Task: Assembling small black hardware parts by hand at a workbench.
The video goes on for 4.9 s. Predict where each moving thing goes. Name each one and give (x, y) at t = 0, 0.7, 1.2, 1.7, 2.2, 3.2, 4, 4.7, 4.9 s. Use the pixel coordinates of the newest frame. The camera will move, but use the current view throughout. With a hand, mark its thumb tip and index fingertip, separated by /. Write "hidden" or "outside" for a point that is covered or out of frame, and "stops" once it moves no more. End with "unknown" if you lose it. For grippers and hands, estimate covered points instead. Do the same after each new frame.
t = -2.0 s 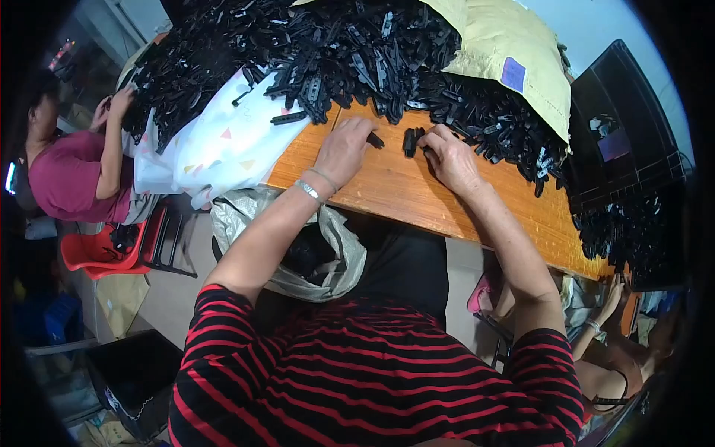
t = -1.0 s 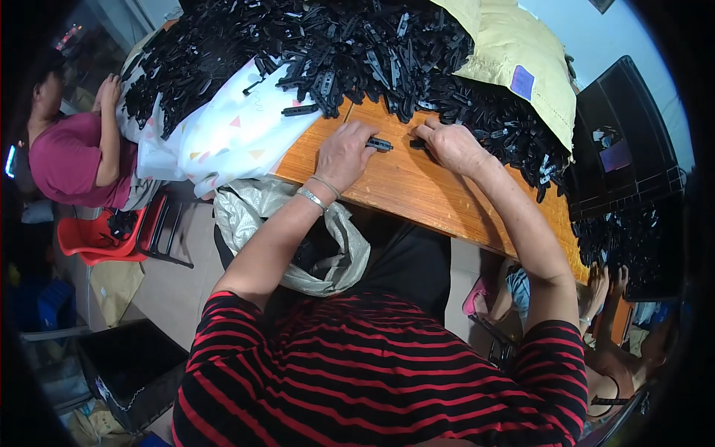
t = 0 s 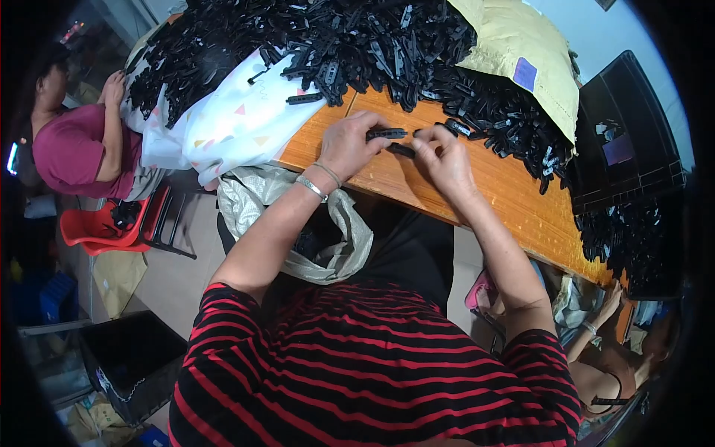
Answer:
black perforated strip: (387, 133) (403, 147) (404, 147) (375, 178) hidden hidden hidden hidden hidden
black oval plastic cover: (401, 150) (402, 154) (404, 151) (377, 181) hidden hidden hidden hidden hidden
black perforated strip: (304, 98) (304, 98) (304, 98) (304, 98) (307, 99) (391, 143) (383, 173) hidden hidden
black oval plastic cover: (421, 133) (421, 133) (421, 133) (421, 133) (390, 135) (390, 149) (382, 176) hidden hidden
black perforated strip: hidden hidden hidden hidden hidden hidden hidden (333, 109) (347, 123)
black oval plastic cover: hidden hidden hidden hidden hidden (444, 130) (444, 130) (421, 144) (416, 143)
left hand: (385, 140)/(382, 127) (398, 139)/(393, 139) (396, 140)/(388, 139) (362, 171)/(353, 170) (307, 98)/(305, 89) (384, 134)/(378, 132) (369, 167)/(356, 166) (324, 107)/(327, 101) (342, 120)/(338, 112)
right hand: (415, 144)/(422, 140) (413, 143)/(418, 150) (412, 142)/(423, 149) (412, 150)/(423, 156) (402, 142)/(404, 134) (400, 138)/(407, 145) (398, 159)/(410, 166) (423, 141)/(425, 136) (427, 147)/(421, 134)

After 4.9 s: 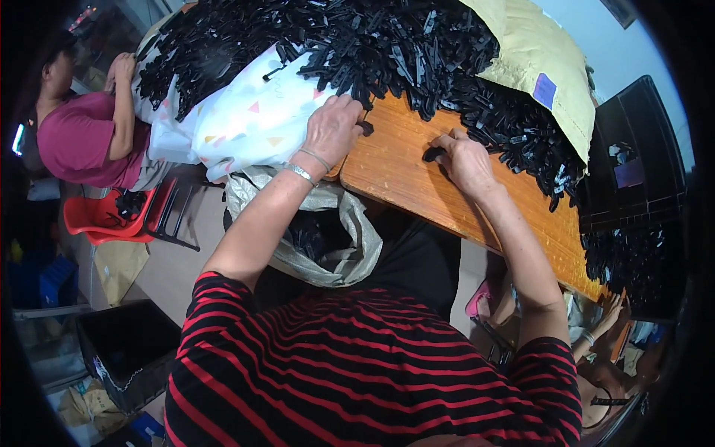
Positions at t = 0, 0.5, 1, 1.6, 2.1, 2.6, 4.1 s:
black perforated strip: (364, 127) (385, 129) (414, 152) (411, 156) hidden hidden hidden
black oval plastic cover: (432, 153) (402, 153) (413, 158) (411, 161) hidden hidden hidden
black perforated strip: hidden hidden hidden hidden hidden (431, 115) (424, 157)
black oval plastic cover: hidden hidden hidden hidden hidden (456, 155) (422, 164)
left hand: (359, 124)/(356, 116) (405, 131)/(392, 125) (407, 138)/(401, 136) (404, 144)/(391, 142) (396, 139)/(395, 124) (421, 127)/(424, 114) (418, 147)/(413, 145)
right hand: (443, 158)/(437, 144) (415, 156)/(426, 145) (426, 150)/(429, 158) (418, 154)/(427, 161) (468, 149)/(472, 139) (451, 157)/(461, 149) (433, 154)/(437, 161)

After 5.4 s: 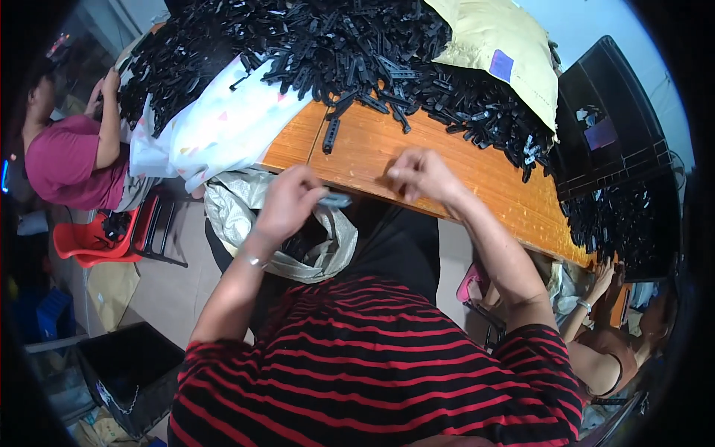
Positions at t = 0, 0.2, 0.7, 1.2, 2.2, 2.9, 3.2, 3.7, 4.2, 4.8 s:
black perforated strip: (331, 135) (331, 135) (336, 129) (346, 132) (370, 143) (377, 154) (372, 141) (370, 145) (366, 145) hidden
black oval plastic cover: hidden (433, 114) (406, 140) (390, 145) (371, 150) (377, 160) (373, 145) (370, 150) (367, 150) hidden
left hand: (325, 190)/(316, 187) (302, 190)/(295, 188) (339, 137)/(328, 128) (345, 138)/(339, 134) (364, 143)/(357, 145) (365, 143)/(365, 140) (356, 132)/(357, 129) (359, 141)/(353, 141) (353, 141)/(344, 142) (370, 138)/(364, 111)
right hand: (394, 163)/(400, 168) (437, 123)/(441, 118) (407, 128)/(418, 124) (388, 142)/(392, 135) (378, 140)/(385, 142) (391, 147)/(398, 152) (387, 135)/(393, 143) (378, 138)/(386, 144) (372, 143)/(387, 154) (492, 139)/(492, 118)

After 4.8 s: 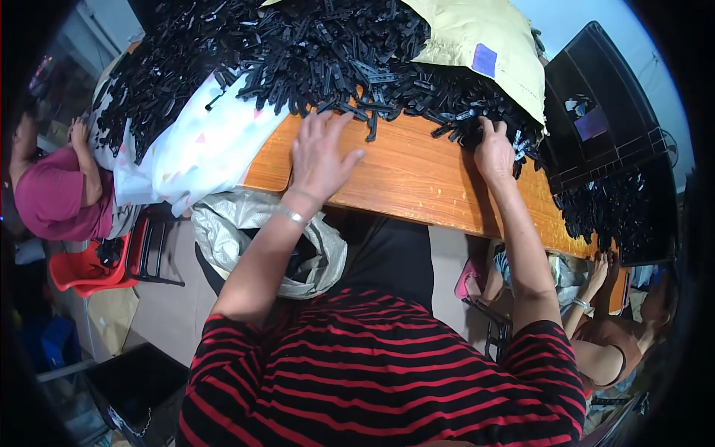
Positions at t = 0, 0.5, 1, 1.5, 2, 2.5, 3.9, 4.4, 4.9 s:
black perforated strip: hidden hidden (288, 155) (288, 155) (296, 160) (305, 166) (347, 164) (344, 183) hidden
black oval plastic cover: hidden hidden (385, 144) (365, 169) (374, 181) (344, 171) (347, 169) (345, 186) hidden
left hand: (354, 149)/(346, 122) (359, 136)/(360, 117) (346, 147)/(345, 129) (345, 151)/(346, 134) (318, 144)/(316, 128) (301, 168)/(297, 158) (339, 161)/(330, 162) (332, 174)/(320, 173) (321, 142)/(322, 130)
right hand: (480, 139)/(479, 117) (434, 139)/(426, 115) (397, 145)/(390, 135) (394, 168)/(381, 163) (383, 176)/(374, 167) (353, 178)/(350, 171) (354, 157)/(364, 160) (354, 172)/(363, 177) (380, 162)/(384, 150)

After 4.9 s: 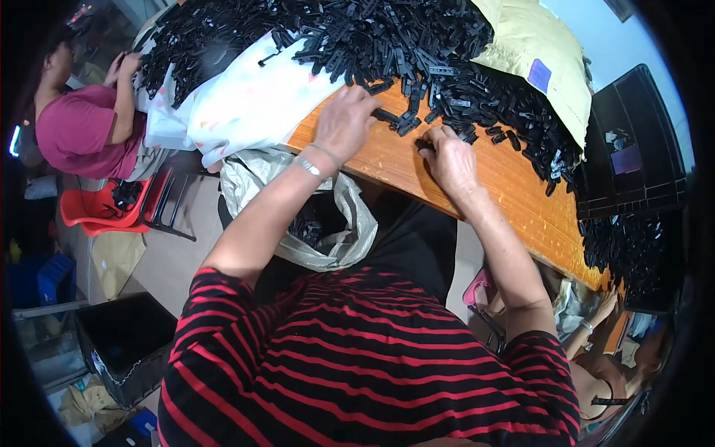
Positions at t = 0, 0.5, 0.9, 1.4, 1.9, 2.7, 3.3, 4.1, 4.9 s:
black perforated strip: (383, 115) (405, 124) (409, 144) (410, 147) (415, 150) hidden hidden hidden hidden
black oval plastic cover: (423, 145) (408, 149) (407, 150) (409, 151) (414, 154) hidden hidden hidden hidden
black perforated strip: hidden hidden hidden hidden hidden (413, 116) (417, 129) (412, 133) (415, 153)
black oval plastic cover: hidden hidden hidden hidden hidden (443, 141) (416, 149) (413, 150) (414, 157)
left hand: (372, 118)/(375, 107) (392, 126)/(390, 117) (405, 133)/(399, 131) (403, 138)/(392, 135) (410, 140)/(399, 139) (412, 138)/(408, 129) (417, 114)/(410, 109) (406, 125)/(404, 131) (407, 141)/(397, 139)
right hand: (425, 150)/(431, 139) (413, 125)/(420, 122) (421, 145)/(425, 148) (419, 144)/(426, 151) (422, 148)/(430, 155) (451, 146)/(446, 132) (418, 156)/(426, 146) (427, 134)/(429, 133) (422, 145)/(431, 154)

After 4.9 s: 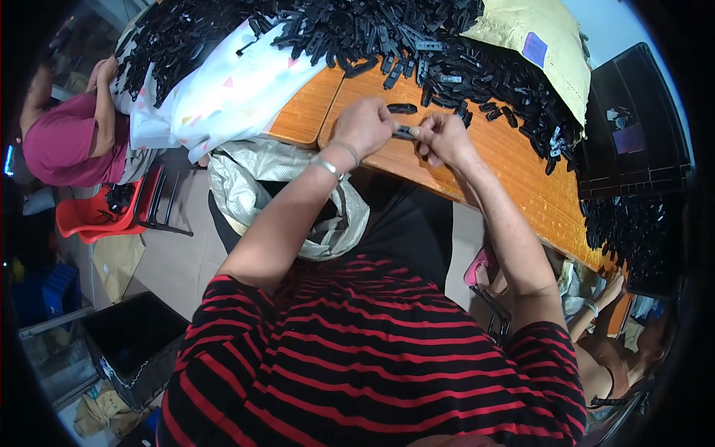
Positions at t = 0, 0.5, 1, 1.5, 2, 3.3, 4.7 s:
black oval plastic cover: (402, 108) (402, 108) (391, 122) (376, 115) (379, 113) (377, 119) hidden
black perforated strip: (360, 68) (360, 68) (366, 65) (353, 93) (383, 105) (377, 114) hidden
left hand: (395, 120)/(384, 118) (311, 163)/(306, 155) (362, 71)/(356, 64) (358, 99)/(352, 103) (367, 90)/(362, 90) (364, 109)/(354, 108) (310, 207)/(309, 189)
right hand: (412, 123)/(422, 132) (413, 123)/(423, 121) (399, 114)/(403, 102) (386, 123)/(386, 107) (394, 105)/(393, 109) (384, 113)/(397, 119) (409, 121)/(417, 109)

